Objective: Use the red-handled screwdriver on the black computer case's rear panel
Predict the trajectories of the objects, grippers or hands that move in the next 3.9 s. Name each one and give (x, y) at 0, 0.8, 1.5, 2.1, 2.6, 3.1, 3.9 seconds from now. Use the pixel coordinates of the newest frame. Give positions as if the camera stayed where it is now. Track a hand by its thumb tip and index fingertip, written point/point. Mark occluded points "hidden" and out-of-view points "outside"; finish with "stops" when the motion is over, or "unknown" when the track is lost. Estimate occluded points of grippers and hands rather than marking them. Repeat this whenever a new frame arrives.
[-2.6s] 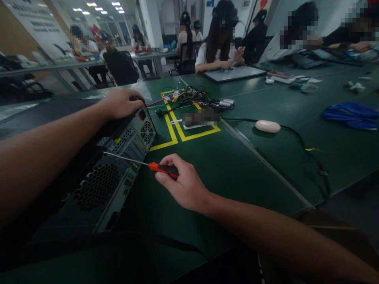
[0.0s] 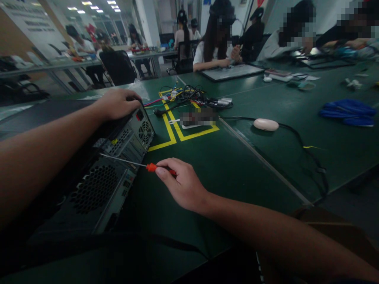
right hand: (155, 169)/(154, 171) (155, 177)/(157, 170) (154, 176)/(158, 171) (155, 171)/(156, 172) (155, 179)/(158, 171) (155, 177)/(157, 170) (154, 175)/(157, 169)

